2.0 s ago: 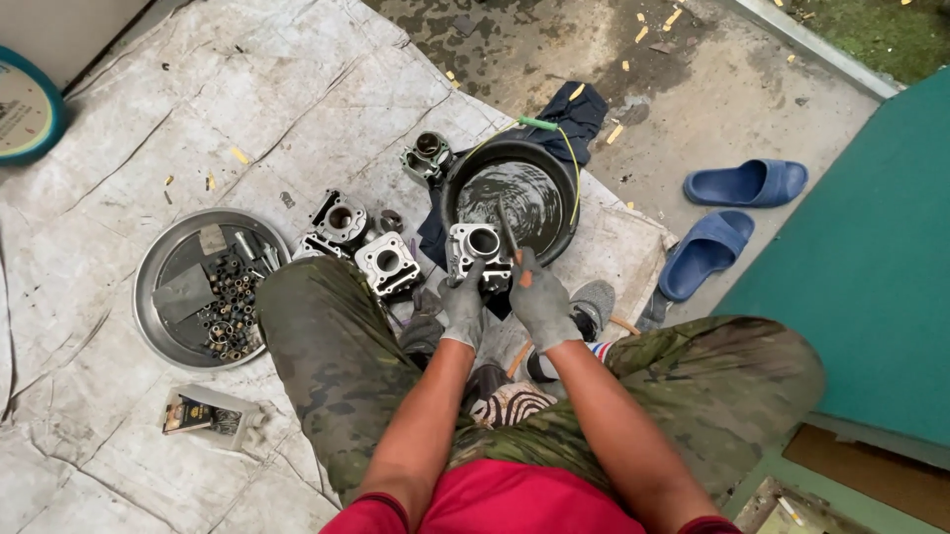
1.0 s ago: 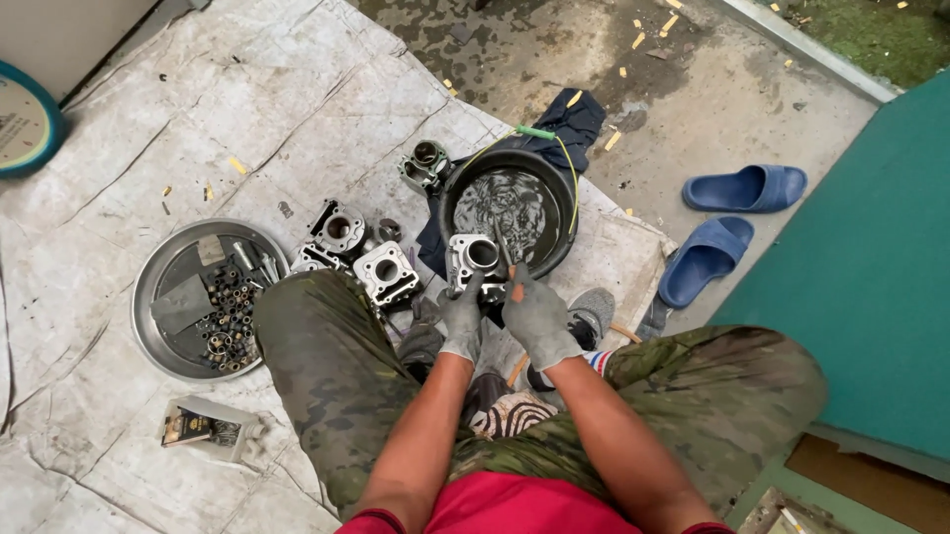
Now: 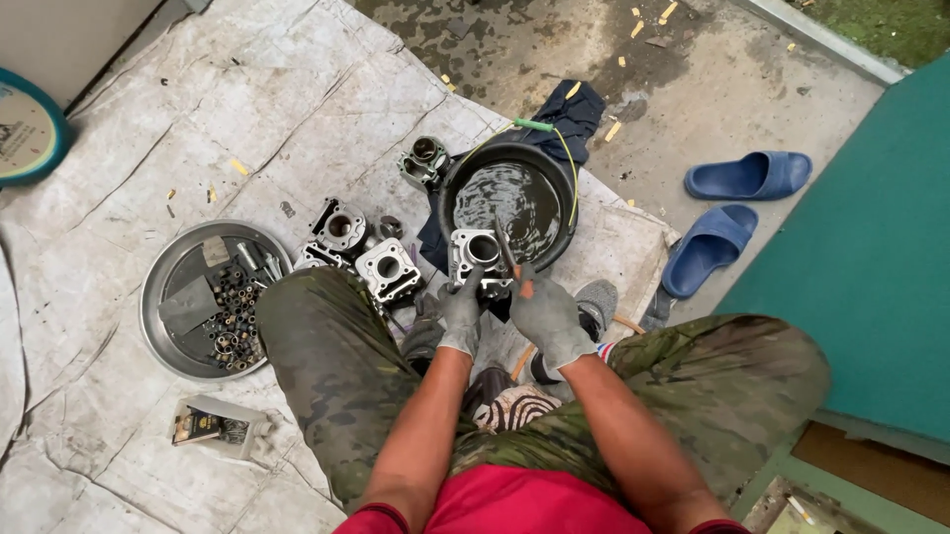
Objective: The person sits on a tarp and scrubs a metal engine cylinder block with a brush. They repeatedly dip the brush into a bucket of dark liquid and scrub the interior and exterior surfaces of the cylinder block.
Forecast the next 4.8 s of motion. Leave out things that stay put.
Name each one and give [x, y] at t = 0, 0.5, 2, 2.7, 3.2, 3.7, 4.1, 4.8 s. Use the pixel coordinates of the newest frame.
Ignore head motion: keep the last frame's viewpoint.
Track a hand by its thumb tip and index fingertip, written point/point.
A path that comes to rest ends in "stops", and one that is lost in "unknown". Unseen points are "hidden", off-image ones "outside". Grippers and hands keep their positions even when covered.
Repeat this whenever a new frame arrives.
orange-handled scrub brush: [508, 252] [512, 246] [518, 249] [515, 231] [520, 246] [520, 229] [530, 242] [511, 245]
right hand: [515, 292]/[527, 258] [512, 281]/[526, 259] [525, 283]/[533, 263] [518, 268]/[528, 249] [523, 268]/[534, 249] [526, 253]/[533, 241] [534, 258]/[537, 250] [516, 287]/[524, 269]

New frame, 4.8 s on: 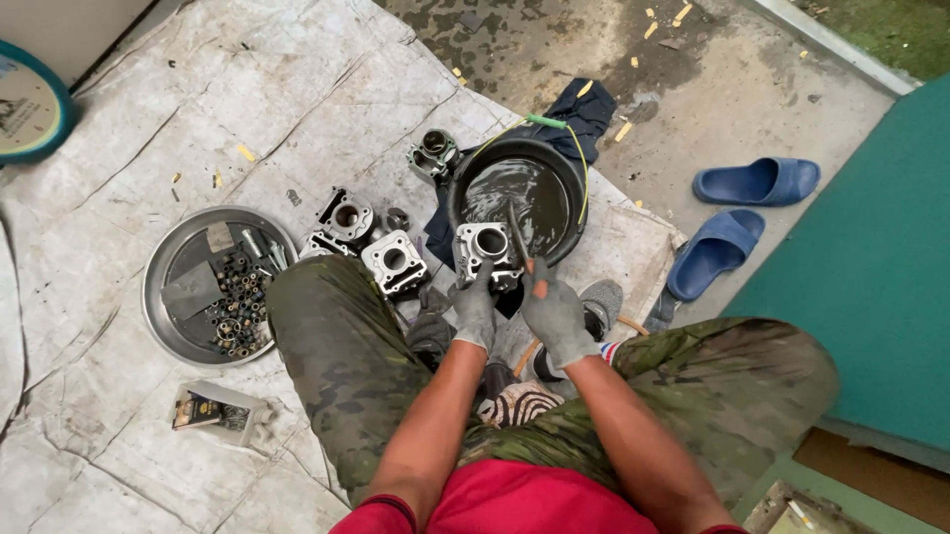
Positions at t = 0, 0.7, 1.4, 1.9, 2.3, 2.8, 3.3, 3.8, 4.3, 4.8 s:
orange-handled scrub brush: [520, 239] [516, 256] [516, 258] [545, 234] [536, 228] [519, 240] [518, 247] [517, 242] [520, 258] [545, 232]
right hand: [524, 281]/[532, 263] [519, 299]/[527, 266] [515, 312]/[517, 284] [544, 250]/[551, 245] [538, 242]/[544, 241] [521, 280]/[533, 258] [525, 280]/[527, 260] [521, 274]/[532, 251] [527, 299]/[526, 277] [549, 249]/[553, 241]

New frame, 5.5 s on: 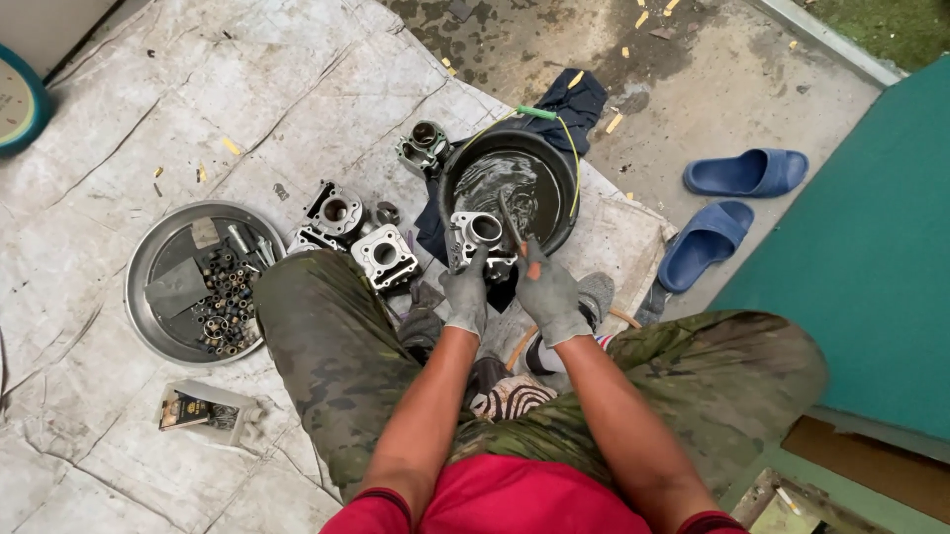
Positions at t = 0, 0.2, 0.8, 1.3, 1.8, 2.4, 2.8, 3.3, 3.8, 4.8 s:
orange-handled scrub brush: [514, 224] [514, 252] [509, 236] [512, 233] [532, 231] [517, 220] [516, 227] [515, 247] [532, 224] [528, 243]
right hand: [520, 260]/[529, 242] [516, 293]/[525, 269] [511, 277]/[516, 259] [512, 267]/[517, 252] [536, 241]/[537, 238] [524, 256]/[533, 236] [522, 261]/[528, 247] [509, 284]/[521, 261] [529, 255]/[542, 233] [530, 278]/[540, 259]

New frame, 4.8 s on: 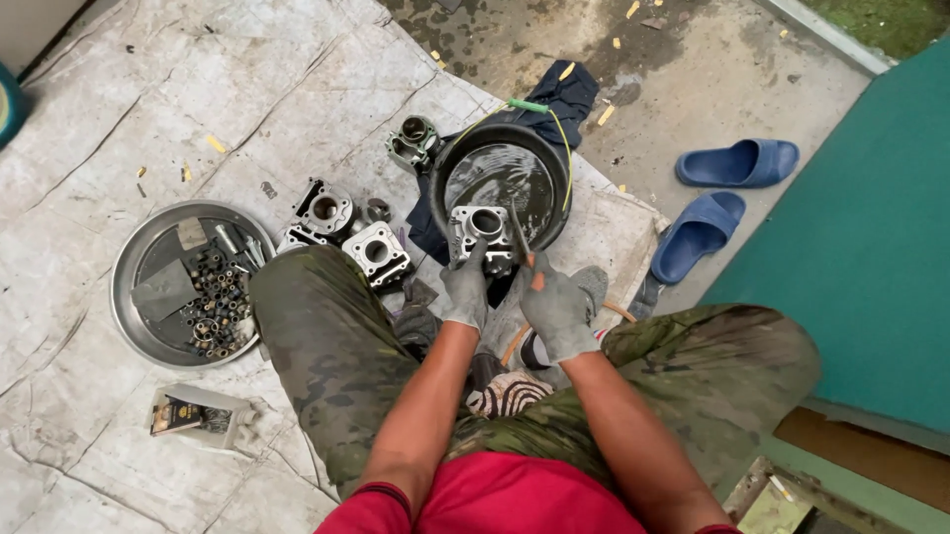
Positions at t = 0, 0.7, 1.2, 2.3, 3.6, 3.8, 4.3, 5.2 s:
orange-handled scrub brush: [521, 237] [509, 219] [523, 223] [520, 211] [505, 243] [496, 205] [496, 220] [486, 211]
left hand: [483, 242]/[452, 266] [482, 245]/[454, 267] [479, 243]/[460, 260] [454, 237]/[433, 260] [455, 219]/[436, 232] [459, 218]/[441, 230] stops
right hand: [523, 273]/[533, 254] [512, 252]/[520, 238] [527, 245]/[533, 234] [529, 245]/[536, 226] [509, 282]/[515, 260] [503, 241]/[511, 219] [497, 258]/[505, 237] [501, 240]/[510, 225]

